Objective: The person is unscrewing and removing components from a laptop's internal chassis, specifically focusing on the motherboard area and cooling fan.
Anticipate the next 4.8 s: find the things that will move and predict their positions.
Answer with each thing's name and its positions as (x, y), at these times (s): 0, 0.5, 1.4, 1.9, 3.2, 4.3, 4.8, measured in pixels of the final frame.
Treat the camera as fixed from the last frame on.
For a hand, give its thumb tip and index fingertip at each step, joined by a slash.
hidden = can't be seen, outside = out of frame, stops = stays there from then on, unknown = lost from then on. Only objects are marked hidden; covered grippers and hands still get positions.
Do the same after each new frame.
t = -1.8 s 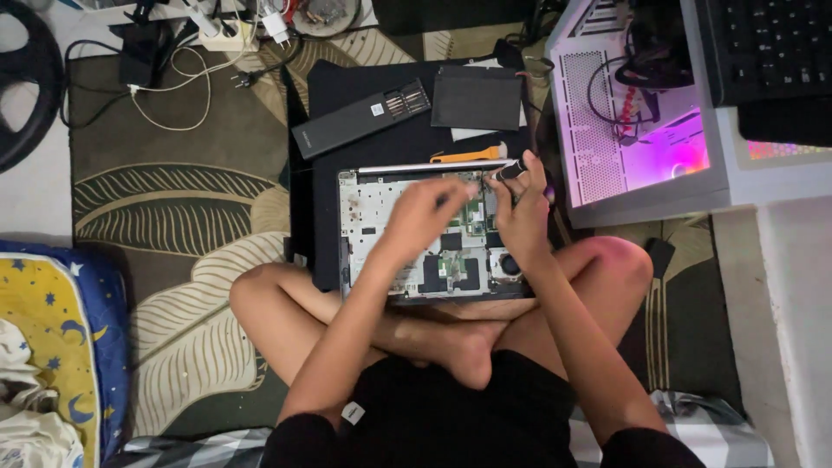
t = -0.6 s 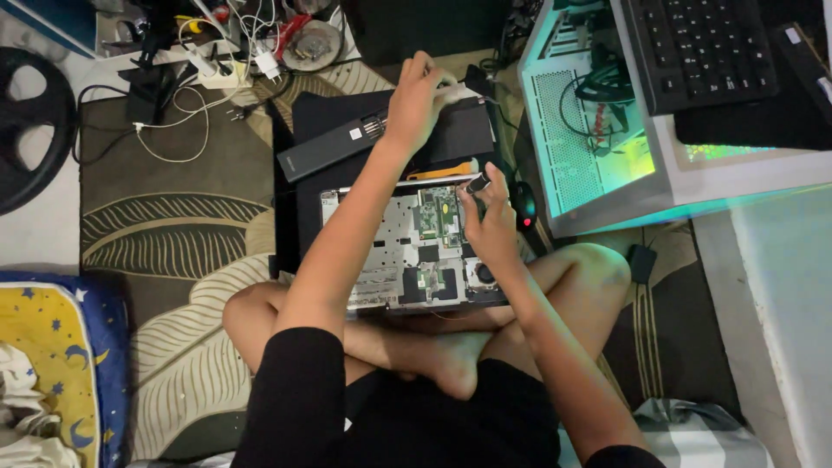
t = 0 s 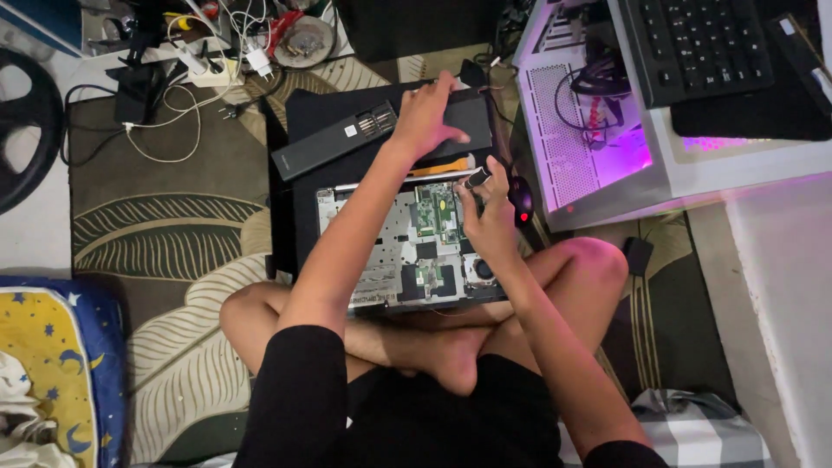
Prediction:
flat black laptop battery: (460, 122) (396, 127) (362, 285) (365, 282) (349, 294) (361, 282) (363, 282)
black and silver screwdriver: (476, 178) (511, 171) (488, 212) (468, 234) (429, 267) stops
left hand: (461, 141)/(452, 92) (392, 131)/(356, 101) (374, 282)/(378, 241) (380, 277)/(376, 246) (349, 295)/(339, 284) (369, 285)/(371, 279) (370, 286)/(374, 279)
right hand: (461, 192)/(491, 160) (481, 188)/(540, 157) (465, 237)/(476, 201) (446, 230)/(453, 228) (428, 264)/(428, 259) (422, 260)/(426, 258) (420, 255)/(426, 257)

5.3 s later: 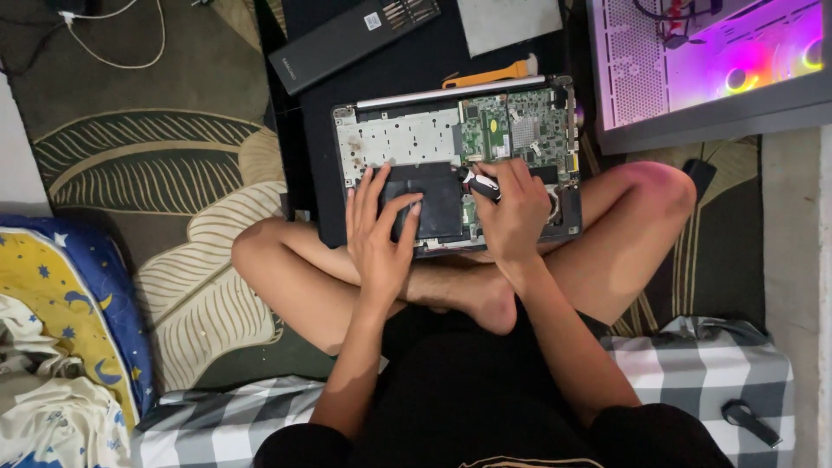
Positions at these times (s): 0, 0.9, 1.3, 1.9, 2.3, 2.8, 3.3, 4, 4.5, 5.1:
flat black laptop battery: (417, 200) (418, 202) (416, 202) (415, 208) (419, 209) (419, 210) (414, 212) (402, 221) (397, 220) (410, 216)
black and silver screwdriver: (480, 183) (481, 184) (482, 179) (496, 173) (488, 175) (485, 173) (481, 176) (419, 77) (436, 78) (436, 78)
left hand: (419, 205)/(421, 197) (419, 204)/(421, 197) (418, 202)/(423, 194) (459, 153)/(457, 152) (459, 151)/(454, 150) (459, 150)/(453, 147) (455, 152)/(453, 149) (427, 210)/(408, 165) (430, 203)/(411, 161) (358, 258)/(365, 258)
right hand: (471, 172)/(481, 173) (472, 171)/(481, 170) (476, 168)/(480, 160) (493, 158)/(479, 148) (496, 157)/(488, 153) (497, 152)/(483, 148) (498, 155)/(479, 147) (431, 74)/(424, 53) (505, 146)/(498, 131) (516, 253)/(531, 226)

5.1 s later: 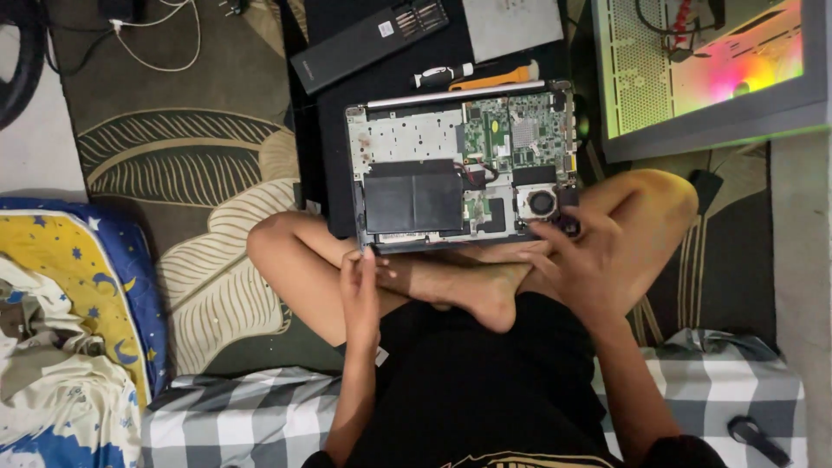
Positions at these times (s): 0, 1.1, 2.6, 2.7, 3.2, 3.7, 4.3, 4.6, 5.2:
left hand: (366, 252)/(373, 254) (352, 247)/(364, 248) (288, 281)/(281, 281) (281, 268)/(269, 264) (430, 214)/(432, 212) (437, 207)/(415, 209) (420, 249)/(405, 251) (366, 273)/(373, 253) (316, 229)/(271, 199)
right hand: (520, 251)/(534, 224) (558, 190)/(569, 183) (430, 221)/(450, 220) (429, 222)/(459, 238) (439, 223)/(451, 215) (438, 218)/(450, 227) (432, 254)/(443, 245) (452, 242)/(459, 231) (443, 252)/(446, 233)

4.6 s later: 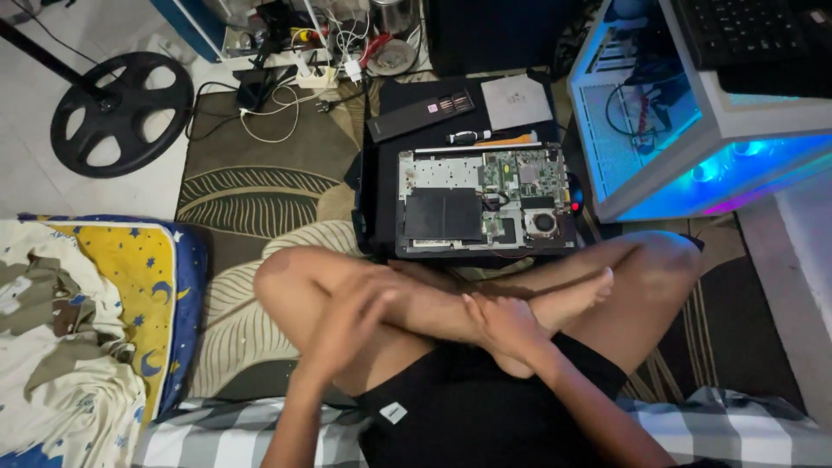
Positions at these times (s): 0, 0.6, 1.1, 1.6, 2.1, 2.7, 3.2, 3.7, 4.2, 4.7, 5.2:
thin black wire: hidden hidden hidden hidden hidden (436, 213) (476, 219) (467, 223) stops
left hand: (394, 297)/(401, 285) (347, 284)/(314, 256) (315, 288)/(313, 267) (327, 209)/(305, 170) (310, 162)/(318, 159) (442, 255)/(446, 248) (394, 290)/(403, 283) (436, 235)/(446, 229) stops
right hand: (469, 305)/(476, 301) (460, 317)/(464, 304) (461, 327)/(456, 309) (460, 331)/(455, 316) (461, 325)/(457, 321) (495, 277)/(481, 269) (550, 231)/(548, 227) (528, 241)/(528, 238) (524, 237)/(527, 239) (529, 238)/(531, 241) (532, 245)/(530, 241)

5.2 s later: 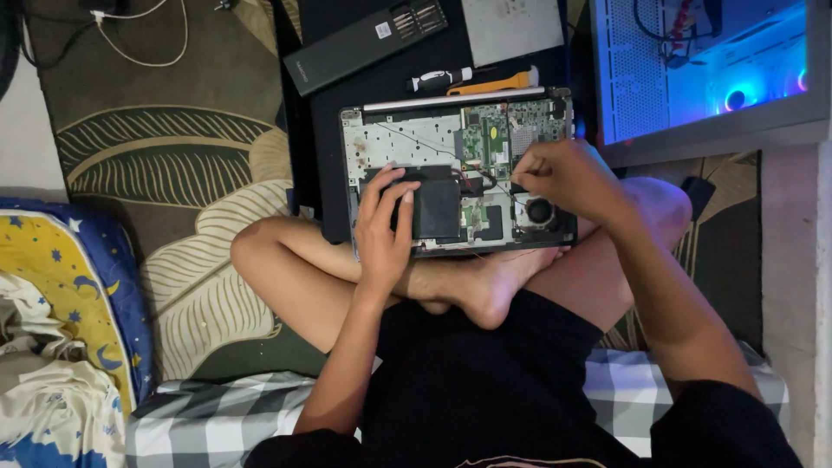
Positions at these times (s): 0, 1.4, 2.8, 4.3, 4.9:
thin black wire: (445, 155) (440, 154) (435, 144) (459, 138) (443, 152)
left hand: (408, 192)/(420, 184) (408, 193)/(418, 185) (406, 194)/(417, 185) (404, 193)/(414, 185) (326, 214)/(302, 204)
right hand: (523, 183)/(520, 176) (540, 168)/(545, 171) (519, 133)/(522, 126) (547, 144)/(555, 134) (565, 168)/(571, 164)

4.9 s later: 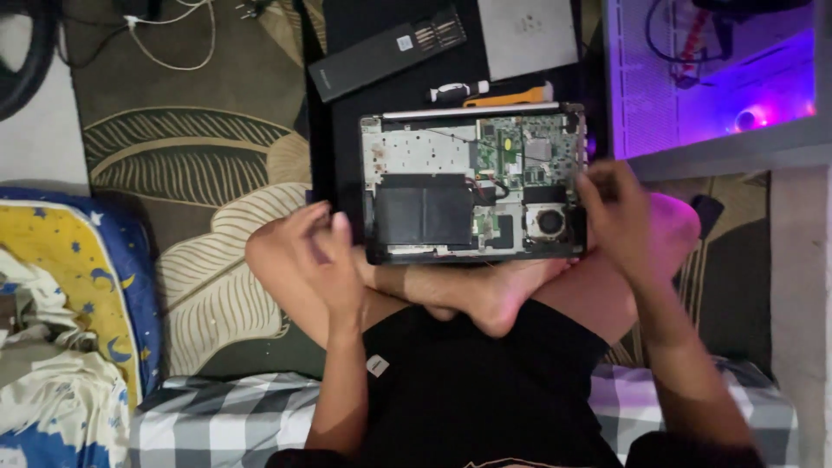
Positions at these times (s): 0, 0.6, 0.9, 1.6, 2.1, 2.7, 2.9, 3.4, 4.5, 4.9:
black laptop bottom cover: (317, 127) (302, 125) (290, 117) (168, 155) (157, 175) (258, 177) (281, 176) (302, 171) (488, 269) (493, 212)
left hand: (346, 214)/(324, 203) (314, 203)/(303, 182) (305, 205)/(297, 195) (167, 269)/(181, 272) (95, 337)/(82, 296) (135, 307)/(143, 273) (158, 299)/(171, 271) (174, 289)/(192, 263) (364, 265)/(357, 244) (395, 276)/(362, 242)
right hand: (578, 179)/(584, 176) (487, 271)/(480, 250) (489, 262)/(480, 249) (491, 255)/(481, 239) (525, 278)/(522, 250) (532, 226)/(533, 228) (515, 182)/(519, 181) (518, 192)/(517, 183) (592, 279)/(595, 252) (576, 227)/(611, 213)

